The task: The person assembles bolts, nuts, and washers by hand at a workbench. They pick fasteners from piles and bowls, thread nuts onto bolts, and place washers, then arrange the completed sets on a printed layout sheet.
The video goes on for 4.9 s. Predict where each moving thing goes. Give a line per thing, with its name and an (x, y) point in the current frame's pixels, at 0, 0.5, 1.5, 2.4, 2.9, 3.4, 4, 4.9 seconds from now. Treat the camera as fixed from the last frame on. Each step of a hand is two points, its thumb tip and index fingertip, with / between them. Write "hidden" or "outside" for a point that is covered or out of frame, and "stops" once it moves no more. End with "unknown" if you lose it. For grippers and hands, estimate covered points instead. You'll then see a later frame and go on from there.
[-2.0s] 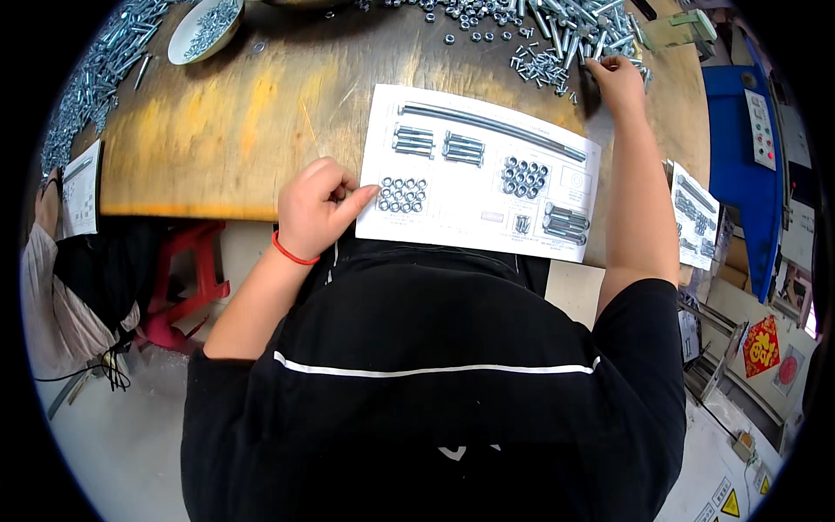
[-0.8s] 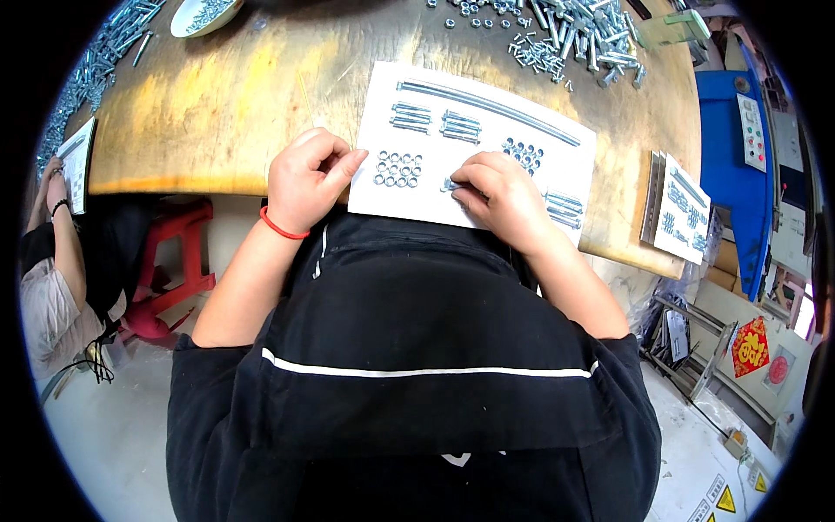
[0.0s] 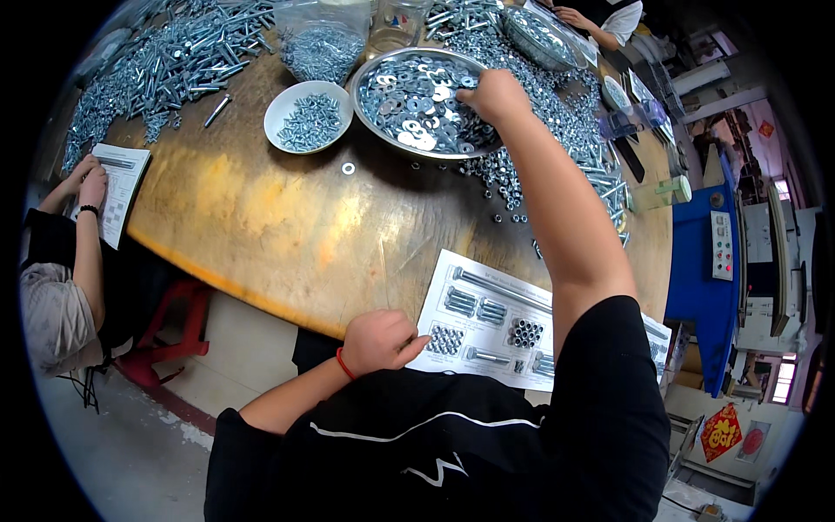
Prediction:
stack of steel washers: hidden (478, 95) (423, 258) (460, 312) (477, 333) (522, 339) (541, 378) (522, 351)
left hand: (422, 339)/(407, 341) (422, 337)/(409, 339) (423, 228)/(439, 205) (469, 278)/(481, 253) (481, 284)/(503, 276) (520, 330)/(525, 345) (542, 390)/(546, 376) (524, 364)/(528, 353)
right hand: (473, 96)/(482, 88) (484, 93)/(482, 88) (450, 270)/(445, 234) (476, 324)/(479, 307) (483, 347)/(482, 328) (522, 350)/(535, 337) (542, 387)/(557, 376) (549, 336)/(555, 328)

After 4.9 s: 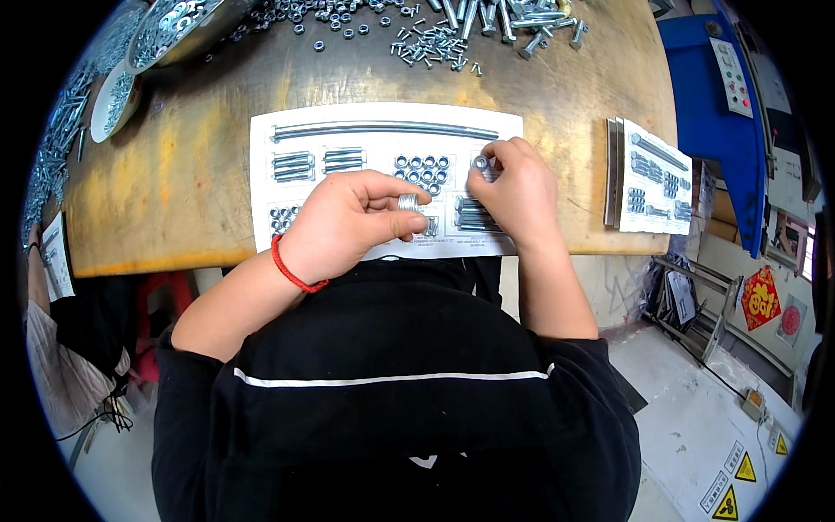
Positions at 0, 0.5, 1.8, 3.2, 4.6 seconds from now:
stack of steel washers: (408, 204) (430, 226) (429, 228) (216, 207) (221, 154)
left hand: (413, 224)/(424, 205) (437, 249)/(448, 224) (438, 255)/(450, 228) (232, 219)/(237, 191) (227, 170)/(250, 144)
right hand: (480, 172)/(488, 159) (445, 240)/(440, 216) (509, 179)/(511, 161) outside (223, 143)/(211, 129)

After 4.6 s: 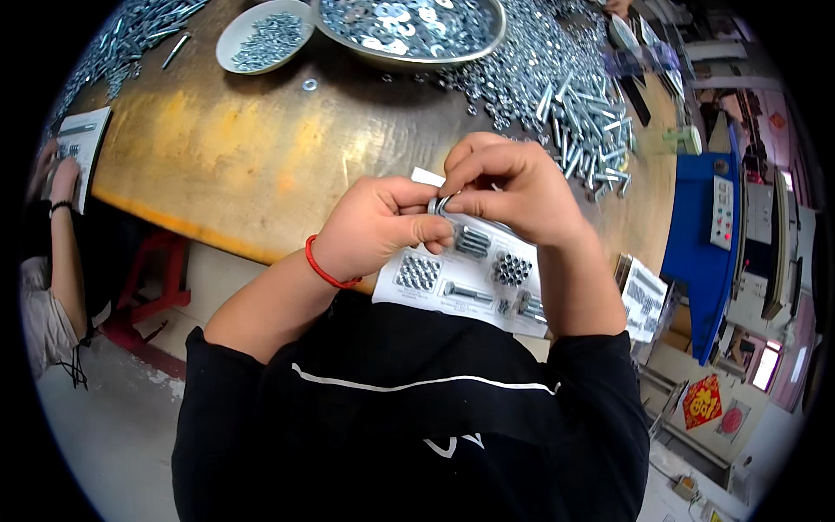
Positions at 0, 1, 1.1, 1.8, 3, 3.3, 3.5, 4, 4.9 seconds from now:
printed layout sheet with fasteners: (475, 258) (475, 258) (475, 258) (475, 258) (442, 240) (417, 243) (369, 217) (335, 205) (557, 264)
stack of steel washers: (437, 206) (547, 331) (546, 330) (554, 273) (521, 293) stops
left hand: (445, 226)/(456, 211) (549, 348)/(543, 334) (546, 345)/(540, 330) (489, 281)/(494, 256) (428, 332)/(425, 321) (389, 332)/(398, 324) (302, 311)/(315, 305) (265, 293)/(269, 272) (481, 276)/(482, 240)
right hand: (454, 203)/(450, 186) (538, 336)/(556, 323) (543, 332)/(560, 319) (553, 280)/(557, 269) (521, 335)/(514, 310) (469, 357)/(457, 345) (468, 302)/(458, 293) (416, 122)/(428, 114) (633, 271)/(624, 263)

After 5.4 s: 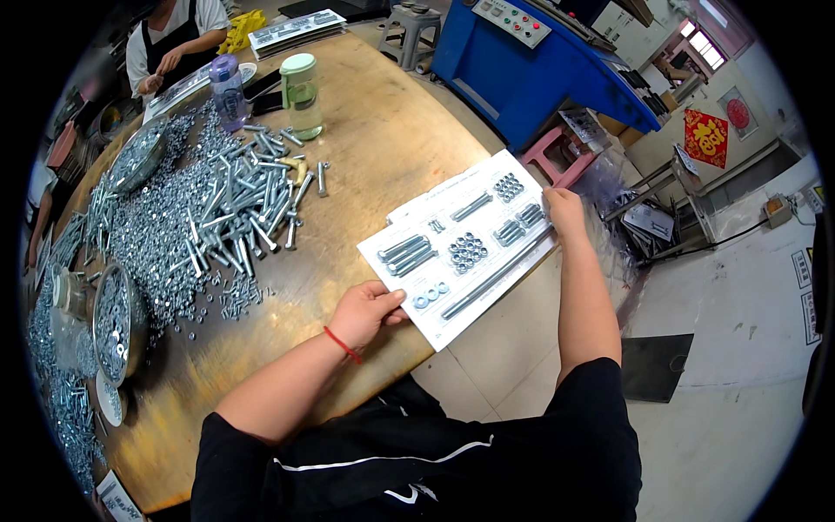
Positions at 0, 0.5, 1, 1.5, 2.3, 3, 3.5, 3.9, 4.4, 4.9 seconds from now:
printed layout sheet with fasteners: (467, 245) (473, 226) (467, 223) (450, 229) stops
printed layout sheet with fasteners: (117, 500) (117, 500) (117, 500) (168, 464) (192, 449) (278, 382) (284, 379) stops
few small screws: hidden hidden hidden hidden hidden hidden hidden (235, 290) (267, 315) (306, 389)
left hand: (401, 293)/(408, 294) (425, 253)/(426, 263) (326, 324)/(328, 325) (143, 474)/(143, 472) (175, 487)/(178, 490) (232, 439)/(230, 440) (229, 311)/(229, 303) (220, 315)/(219, 311) (230, 304)/(228, 301) (303, 395)/(300, 392)
right hand: (544, 187)/(541, 195) (544, 173)/(542, 182) (499, 175)/(491, 157) (199, 419)/(190, 403) (197, 396)/(191, 377) (312, 296)/(311, 281) (254, 300)/(259, 292) (237, 288)/(240, 282) (272, 318)/(273, 313) (319, 386)/(318, 387)

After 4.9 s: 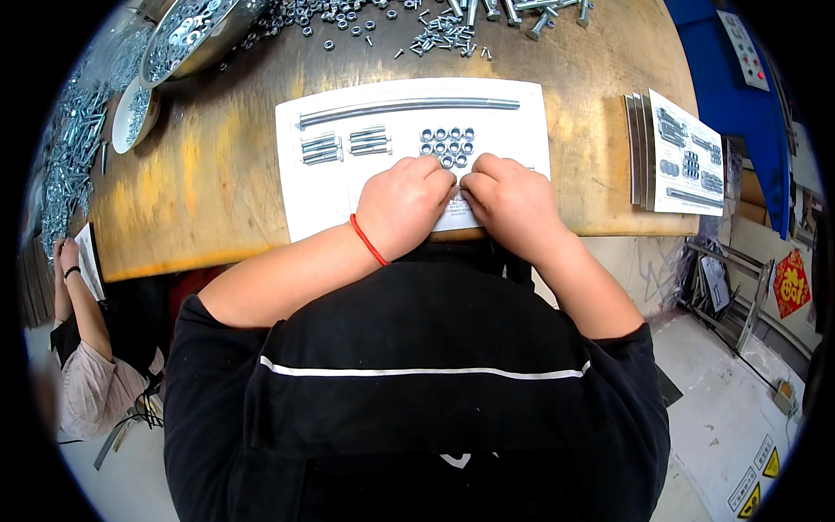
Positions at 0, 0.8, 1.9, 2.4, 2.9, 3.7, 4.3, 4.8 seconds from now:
bunch of hex nuts: hidden hidden hidden (346, 34) (341, 69) (304, 68) (324, 195) (320, 194)
left hand: (448, 192)/(447, 186) (347, 162)/(337, 144) (347, 60)/(339, 42) (342, 47)/(345, 36) (344, 91)/(339, 70) (313, 86)/(309, 63) (324, 206)/(321, 179) (315, 78)/(303, 58)
right hand: (477, 192)/(477, 192) (485, 197)/(486, 185) (381, 36)/(387, 29) (360, 40)/(361, 35) (367, 81)/(361, 65) (366, 79)/(367, 57) (352, 196)/(342, 177) (383, 59)/(385, 41)

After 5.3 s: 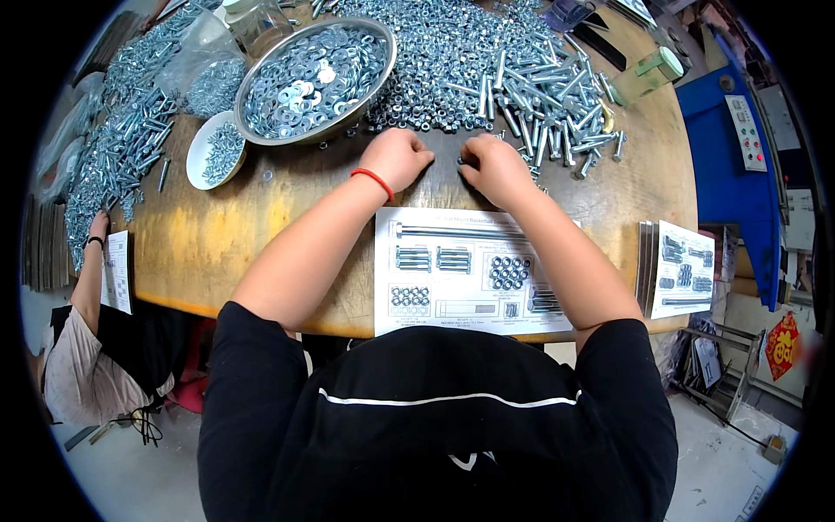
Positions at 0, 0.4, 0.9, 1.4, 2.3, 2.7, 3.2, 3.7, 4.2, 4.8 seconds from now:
small bunch of hex nuts: hidden hidden hidden (461, 159) (413, 322) (412, 307) stops
steel hex bolt: hidden hidden hidden hidden hidden hidden (568, 153) (560, 234) (459, 308) (459, 312)
left hand: (430, 153)/(416, 154) (430, 135)/(425, 125) (416, 149)/(405, 151) (428, 143)/(417, 142) (400, 326)/(396, 313) (402, 312)/(385, 306) (394, 318)/(373, 320) (383, 302)/(370, 311) (361, 298)/(351, 310) (366, 290)/(355, 299)
right hand: (466, 159)/(470, 152) (473, 134)/(471, 124) (474, 146)/(470, 134) (464, 167)/(461, 157) (430, 324)/(435, 313) (423, 313)/(440, 306) (564, 160)/(576, 158) (553, 219)/(560, 207) (460, 310)/(461, 302) (405, 123)/(398, 95)

